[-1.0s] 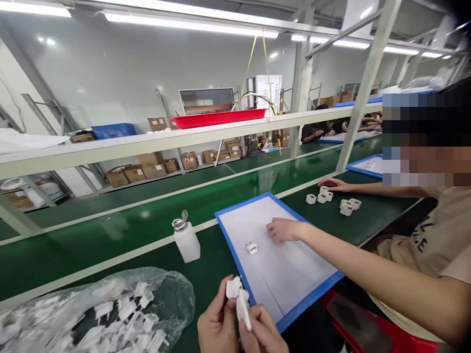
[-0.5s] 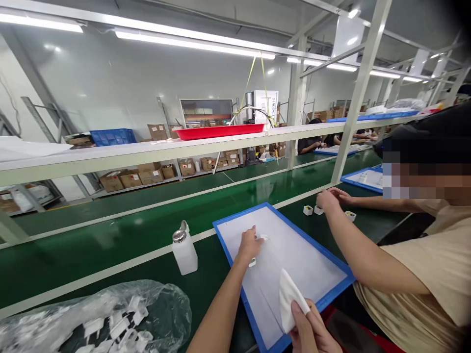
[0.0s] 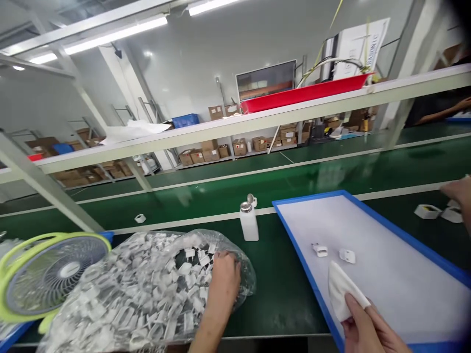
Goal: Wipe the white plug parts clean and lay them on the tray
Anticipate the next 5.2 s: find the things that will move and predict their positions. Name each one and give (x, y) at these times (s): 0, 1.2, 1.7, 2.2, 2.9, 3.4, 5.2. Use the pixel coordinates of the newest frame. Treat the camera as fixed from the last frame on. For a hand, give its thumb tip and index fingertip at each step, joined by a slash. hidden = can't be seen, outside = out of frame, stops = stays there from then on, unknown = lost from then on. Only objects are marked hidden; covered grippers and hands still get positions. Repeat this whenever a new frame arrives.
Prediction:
white wiping cloth: (343, 290) (272, 281) (273, 285) (272, 281) (282, 294) (303, 291) hidden
white plug part: hidden (266, 285) (267, 288) (266, 288) (257, 282) (255, 283) (314, 252)
left hand: (237, 263)/(242, 266) (259, 294)/(277, 282) (259, 288)/(275, 286) (253, 289)/(269, 281) (252, 290)/(257, 277) (255, 283)/(262, 285) (314, 251)/(321, 252)
right hand: (339, 301)/(347, 300) (278, 298)/(264, 277) (277, 302)/(266, 280) (273, 276)/(262, 279) (280, 308)/(273, 290) (304, 300)/(299, 308) unknown

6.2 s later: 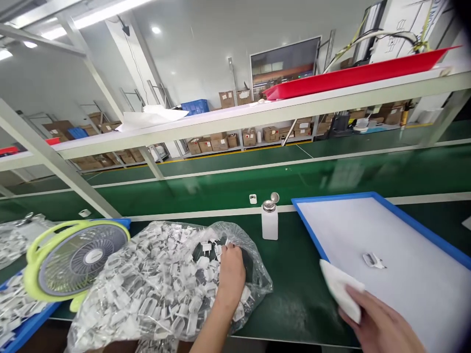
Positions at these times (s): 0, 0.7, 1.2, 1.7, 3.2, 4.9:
white wiping cloth: hidden (315, 279) (296, 280) (297, 290) (329, 331) hidden
white plug part: (230, 244) (290, 286) (285, 286) (285, 289) (297, 313) (440, 305)
left hand: (233, 259)/(244, 257) (283, 288)/(294, 279) (276, 285)/(293, 282) (278, 286)/(293, 283) (319, 337)/(321, 333) (297, 236)/(287, 225)

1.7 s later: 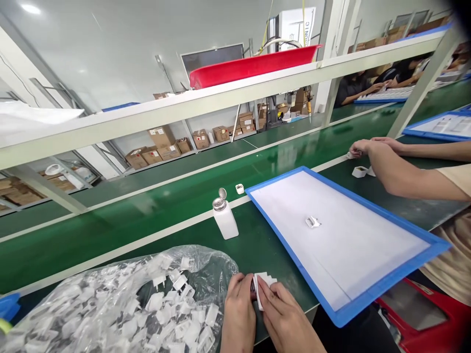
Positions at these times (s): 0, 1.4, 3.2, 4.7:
white wiping cloth: (261, 285) (284, 330) hidden (249, 215)
white plug part: (253, 287) (257, 313) (352, 240) (352, 240)
white dispenser bottle with metal cap: (225, 220) (225, 220) (225, 220) (221, 206)
left hand: (244, 291)/(258, 278) (278, 342)/(283, 330) (250, 230)/(239, 221) (223, 215)/(234, 191)
right hand: (264, 304)/(248, 281) (286, 350)/(278, 327) unknown

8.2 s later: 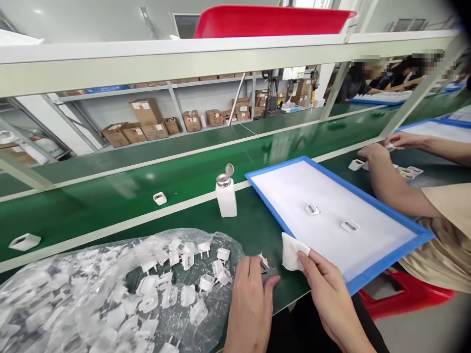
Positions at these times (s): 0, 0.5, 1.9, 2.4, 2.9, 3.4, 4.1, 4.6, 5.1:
white wiping cloth: (293, 252) (265, 253) (264, 279) (274, 269) (278, 305) (292, 310) (307, 312) (323, 297) (330, 302)
white plug part: (263, 263) (265, 260) hidden (267, 282) (260, 281) (276, 289) (288, 309) (280, 302) (280, 300)
left hand: (268, 273)/(266, 265) (259, 268)/(264, 252) (249, 272)/(265, 255) (248, 286)/(270, 270) (270, 287)/(260, 269) (285, 295)/(273, 280) (302, 319)/(289, 294) (285, 313)/(275, 287) (283, 310)/(271, 285)
right hand: (297, 252)/(289, 257) (275, 261)/(260, 249) (272, 295)/(257, 272) (278, 269)/(267, 285) (283, 328)/(266, 313) (304, 333)/(298, 305) (313, 335)/(307, 305) (324, 323)/(310, 290) (348, 313)/(329, 305)

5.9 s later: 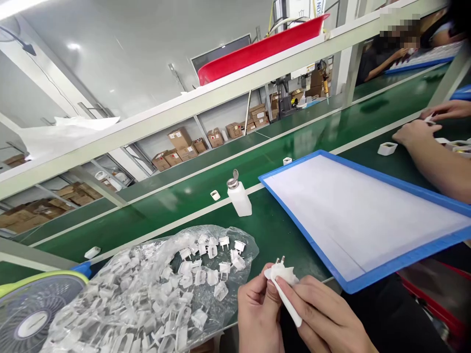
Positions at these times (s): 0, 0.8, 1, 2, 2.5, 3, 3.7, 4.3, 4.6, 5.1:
white wiping cloth: (286, 288) (291, 288) (292, 288) hidden hidden (311, 240) (279, 258) (276, 255) (278, 250) (279, 287)
white plug part: (274, 271) (277, 272) (282, 267) (337, 201) (362, 220) stops
white plug part: hidden hidden hidden (237, 243) (223, 239) (269, 242) (272, 258) (269, 256) (274, 260) (261, 265)
left hand: (278, 277)/(283, 276) (287, 278)/(275, 263) (268, 280)/(276, 263) (347, 206)/(332, 190) (248, 242)/(254, 236) (268, 249)/(269, 233) (262, 260)/(275, 251) (262, 260)/(276, 251) (265, 267)/(276, 256) (271, 268)/(264, 263)

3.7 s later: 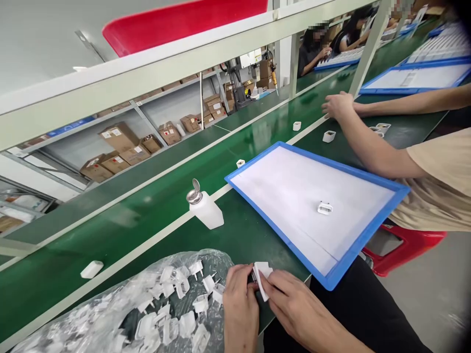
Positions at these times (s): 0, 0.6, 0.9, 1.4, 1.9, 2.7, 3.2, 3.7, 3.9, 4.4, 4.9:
white wiping cloth: (262, 277) (259, 276) (261, 273) (274, 343) (336, 292) hidden hidden (312, 287) (301, 285) (279, 280) (274, 284)
white plug part: (255, 277) (251, 276) (257, 278) (247, 306) (261, 310) (279, 286) (293, 198) stops
white plug part: hidden hidden hidden hidden hidden hidden (195, 288) (197, 284) (212, 287) (272, 286) (266, 294)
left hand: (245, 285)/(257, 269) (245, 286)/(257, 269) (249, 295)/(259, 276) (261, 321)/(250, 307) (264, 335)/(271, 311) (296, 313)/(290, 287) (319, 228)/(303, 199) (204, 304)/(210, 283) (203, 302)/(212, 275) (265, 296)/(270, 270) (257, 299)/(272, 283)
right hand: (269, 296)/(252, 281) (268, 289)/(255, 290) (266, 272)/(276, 292) outside (340, 316)/(331, 324) unknown

